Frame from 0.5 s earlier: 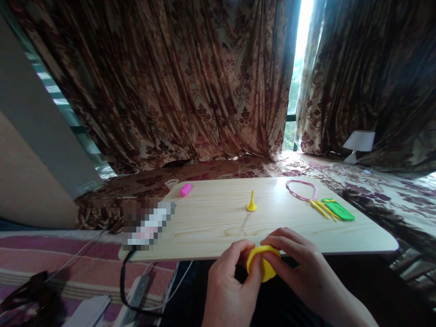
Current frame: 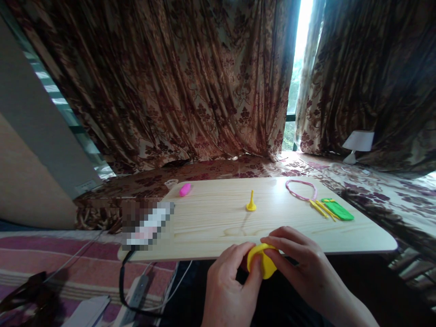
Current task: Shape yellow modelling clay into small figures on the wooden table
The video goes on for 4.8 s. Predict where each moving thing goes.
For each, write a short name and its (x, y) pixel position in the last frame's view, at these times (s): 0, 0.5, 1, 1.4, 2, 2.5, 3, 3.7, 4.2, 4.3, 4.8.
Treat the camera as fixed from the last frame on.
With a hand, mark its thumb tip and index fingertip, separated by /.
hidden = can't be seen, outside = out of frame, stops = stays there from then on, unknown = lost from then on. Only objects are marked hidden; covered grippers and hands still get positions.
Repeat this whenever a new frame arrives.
yellow clay dome: (263, 261) (260, 265) (265, 268) (257, 251) (257, 254) (263, 264) (270, 256) (273, 257) (267, 253) (266, 255) (268, 263)
left hand: (256, 258)/(260, 249) (257, 258)/(259, 254) (261, 262)/(268, 251) (253, 254)/(257, 239) (247, 257)/(254, 244) (251, 264)/(256, 246) (257, 262)/(269, 243) (259, 262)/(266, 237) (253, 260)/(260, 240) (253, 259)/(262, 244) (257, 259)/(266, 242)
right hand: (269, 254)/(256, 246) (268, 258)/(256, 241) (266, 259)/(252, 251) (271, 255)/(255, 240) (274, 259)/(262, 237) (276, 261)/(267, 247) (282, 252)/(271, 236) (285, 254)/(272, 241) (278, 255)/(270, 243) (274, 256)/(266, 242) (275, 255)/(263, 240)

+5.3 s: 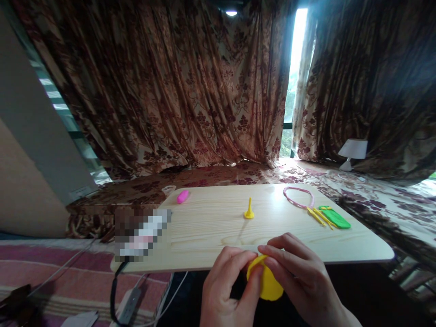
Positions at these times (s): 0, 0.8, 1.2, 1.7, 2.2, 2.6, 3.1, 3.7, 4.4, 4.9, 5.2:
yellow clay dome: (266, 277) (258, 272) (261, 270) (256, 270) (260, 277) (258, 269) (261, 278) (259, 272) stops
left hand: (256, 268)/(261, 260) (253, 263)/(255, 258) (257, 263)/(259, 259) (255, 264)/(261, 254) (259, 267)/(267, 261) (256, 264)/(261, 253) (260, 267)/(265, 268) (258, 265)/(262, 257) (260, 269)/(263, 270) (259, 267)/(262, 267) (256, 265)/(264, 262)
right hand: (272, 265)/(258, 249) (267, 263)/(258, 247) (265, 264)/(256, 253) (267, 266)/(256, 250) (267, 268)/(254, 258) (267, 262)/(256, 253) stops

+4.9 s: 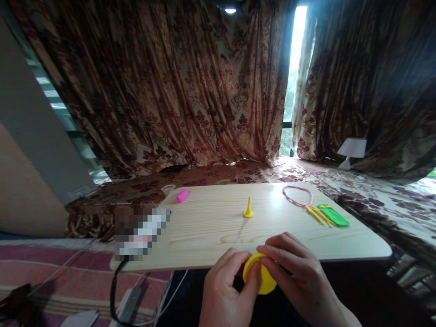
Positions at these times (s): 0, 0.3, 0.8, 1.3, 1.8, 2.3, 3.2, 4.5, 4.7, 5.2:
left hand: (257, 264)/(261, 265) (255, 262)/(263, 259) (259, 266)/(266, 261) (258, 265)/(264, 255) (255, 265)/(261, 255) (254, 263)/(258, 258) (257, 267)/(262, 255) (257, 264)/(258, 256) (258, 264)/(264, 256) (260, 266)/(265, 268)

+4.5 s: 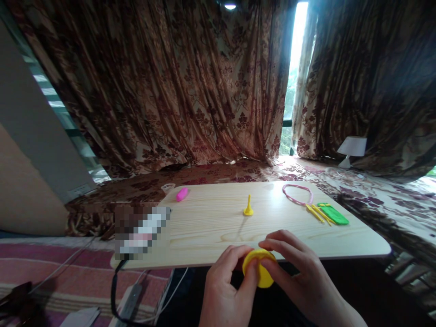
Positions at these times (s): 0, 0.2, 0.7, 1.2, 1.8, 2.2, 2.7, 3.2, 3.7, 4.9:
yellow clay dome: (260, 267) (261, 267) (263, 274) (264, 270) (264, 273) (263, 268) (263, 273) (260, 265) (259, 272) (263, 278)
left hand: (257, 261)/(258, 254) (258, 262)/(264, 253) (260, 264)/(264, 265) (258, 263)/(262, 260) (260, 264)/(266, 256) (257, 262)/(260, 256) (259, 265)/(264, 259) (257, 263)/(259, 255) (258, 263)/(265, 259) (264, 266)/(268, 273)
right hand: (268, 263)/(259, 249) (267, 260)/(256, 253) (267, 261)/(254, 250) (269, 261)/(256, 251) (267, 262)/(252, 251) (268, 263)/(255, 248) (268, 264)/(254, 251) (268, 265)/(258, 242) (267, 264)/(254, 250) (266, 268)/(250, 255)

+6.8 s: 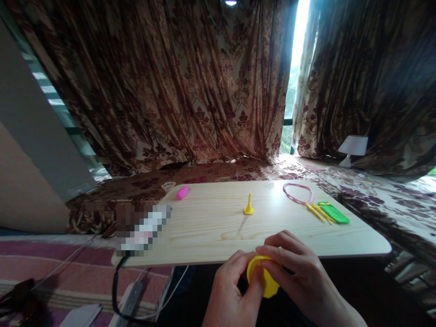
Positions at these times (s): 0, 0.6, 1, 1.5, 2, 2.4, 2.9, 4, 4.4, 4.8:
yellow clay dome: (264, 275) (261, 273) (265, 275) (263, 272) (264, 273) (265, 275) (266, 281) (257, 265) (259, 251) (259, 254)
left hand: (264, 265)/(272, 257) (262, 263)/(269, 256) (257, 262)/(263, 254) (255, 261)/(261, 252) (261, 264)/(268, 257) (265, 266)/(270, 258) (264, 267)/(270, 271) (255, 268)/(262, 250) (239, 239)/(255, 239) (248, 250)/(254, 244)
right hand: (266, 265)/(253, 252) (267, 266)/(257, 250) (269, 260)/(257, 255) (269, 262)/(258, 248) (268, 262)/(256, 252) (268, 265)/(253, 256) (265, 270)/(250, 262) (276, 267)/(260, 254) (275, 261)/(264, 253) (278, 248)/(269, 221)

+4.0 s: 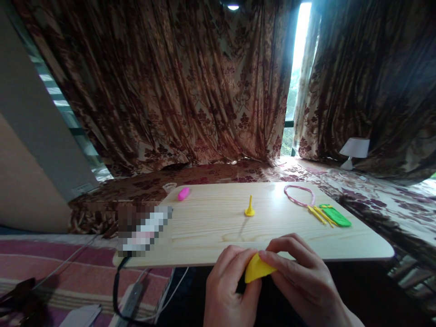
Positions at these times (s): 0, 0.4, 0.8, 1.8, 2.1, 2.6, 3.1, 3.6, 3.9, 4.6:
yellow clay dome: (259, 267) (261, 252) (261, 255) (264, 266) (268, 266) (266, 267) (268, 275) (269, 274) (271, 275) (274, 266)
left hand: (257, 270)/(264, 252) (241, 241)/(257, 241) (250, 252)/(255, 246) (259, 261)/(265, 257) (261, 261)/(268, 263) (266, 266)/(270, 268) (265, 263)/(268, 282) (269, 268)/(271, 280) (269, 267)/(270, 277) (264, 262)/(269, 269)
right hand: (278, 269)/(262, 255) (277, 263)/(266, 255) (280, 250)/(271, 223) (273, 260)/(266, 230) (276, 254)/(266, 231) (274, 257)/(264, 234) (271, 258)/(265, 244) (275, 251)/(268, 262) (273, 252)/(275, 272) (277, 249)/(275, 260)

